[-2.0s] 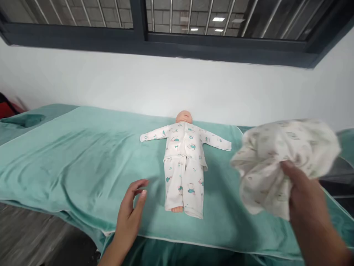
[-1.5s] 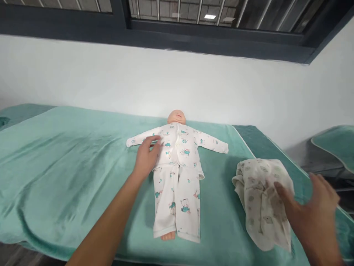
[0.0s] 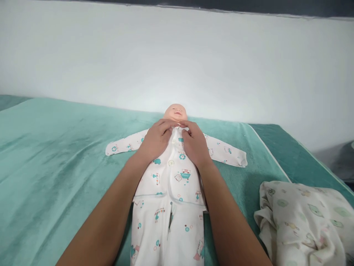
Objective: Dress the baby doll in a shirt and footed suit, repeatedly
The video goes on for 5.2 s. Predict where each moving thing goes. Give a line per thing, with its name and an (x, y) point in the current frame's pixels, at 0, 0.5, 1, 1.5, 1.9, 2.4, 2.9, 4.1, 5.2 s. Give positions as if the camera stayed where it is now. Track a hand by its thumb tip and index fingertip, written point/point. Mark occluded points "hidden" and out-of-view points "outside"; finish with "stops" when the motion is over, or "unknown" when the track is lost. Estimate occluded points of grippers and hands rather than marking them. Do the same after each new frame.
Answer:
left hand: (169, 129)/(182, 125) (170, 129)/(182, 127) (170, 129)/(180, 126) (173, 129)/(178, 129) (174, 130)/(179, 130) (174, 142)/(173, 144) (174, 143)/(172, 146) (171, 144)/(172, 146) (173, 165)/(168, 165)
right hand: (185, 130)/(178, 122) (183, 130)/(175, 123) (184, 127)/(179, 125) (183, 128)/(179, 126) (185, 128)/(182, 125) (185, 132)/(183, 133) (181, 144)/(178, 147) (179, 145)/(176, 148) (172, 158)/(176, 172)

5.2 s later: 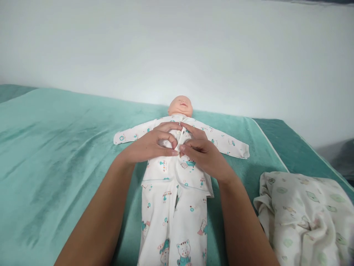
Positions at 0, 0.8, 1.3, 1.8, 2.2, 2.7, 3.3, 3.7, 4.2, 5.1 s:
white baby shirt with teal print: (178, 159) (177, 160) (177, 162) (204, 145) (198, 138) (214, 144) (228, 146) (204, 132) (208, 130) (207, 128)
left hand: (181, 153)/(176, 153) (177, 152)/(178, 154) (179, 155)/(180, 152) (155, 115)/(155, 120) (176, 131)/(173, 129) (135, 120)/(129, 119) (157, 123)/(162, 119) (147, 124)/(156, 120) (150, 125)/(157, 121) (151, 128)/(154, 121)

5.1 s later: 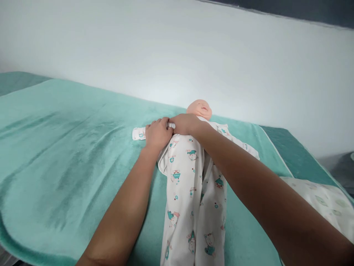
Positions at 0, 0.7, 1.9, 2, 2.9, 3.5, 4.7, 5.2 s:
white baby shirt with teal print: (222, 132) (165, 152) (164, 152) (163, 149) (224, 143) (223, 148) (234, 161) (234, 161)
white baby pants with teal print: (194, 199) (194, 199) (194, 199) (194, 199) (194, 199) (194, 199) (194, 199) (188, 207)
left hand: (168, 127)/(169, 121) (164, 125)/(169, 117) (164, 127)/(165, 121) (159, 125)/(161, 121) (219, 133)/(218, 134) (213, 133)/(216, 131) (181, 125)/(179, 121) (191, 132)/(182, 139)
right hand: (177, 129)/(171, 127) (176, 132)/(172, 129) (179, 125)/(176, 123) (184, 120)/(180, 116) (230, 136)/(226, 130) (238, 139)/(233, 135) (203, 137)/(201, 126) (198, 139)/(205, 143)

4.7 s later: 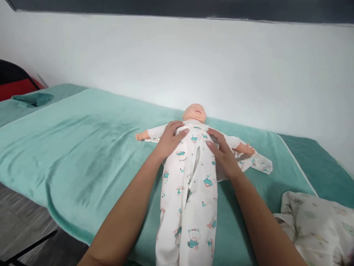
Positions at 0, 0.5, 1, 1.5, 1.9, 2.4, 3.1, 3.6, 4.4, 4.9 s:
white baby pants with teal print: (188, 194) (188, 207) (187, 207) (186, 211) (187, 216) (184, 224) (185, 198) (188, 197) outside outside
left hand: (186, 130)/(185, 126) (195, 136)/(187, 143) (174, 169)/(168, 160) (169, 171)/(167, 163) (165, 182)/(157, 187) outside/(171, 215) (172, 238)/(173, 175) (178, 239)/(181, 173) outside unknown
right hand: (206, 141)/(206, 132) (202, 144)/(209, 148) (206, 175)/(213, 171) (209, 182)/(212, 182) (214, 199)/(220, 208) outside/(209, 210) (186, 233)/(207, 195) (189, 232)/(199, 210) outside unknown

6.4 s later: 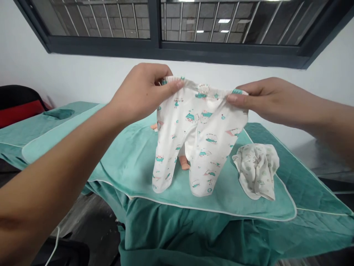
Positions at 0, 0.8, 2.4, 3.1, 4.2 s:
baby doll: (183, 159) (185, 129) (141, 118) stops
white baby shirt with teal print: (208, 133) (208, 133) (208, 133) (202, 140) (142, 193)
white baby pants with teal print: (198, 133) (162, 169) (169, 167) (176, 160) (129, 179)
left hand: (183, 76)/(170, 94) (166, 138)/(163, 129) unknown
right hand: (222, 99)/(230, 115) (186, 118)/(187, 112) (164, 105)/(168, 109) (195, 123)/(191, 128) (130, 177)/(124, 175)

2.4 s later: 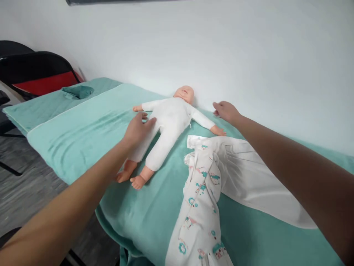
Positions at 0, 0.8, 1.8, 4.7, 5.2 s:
white baby shirt with teal print: (249, 174) (321, 257) outside hidden hidden
white baby pants with teal print: (198, 214) (225, 242) (134, 221) hidden hidden

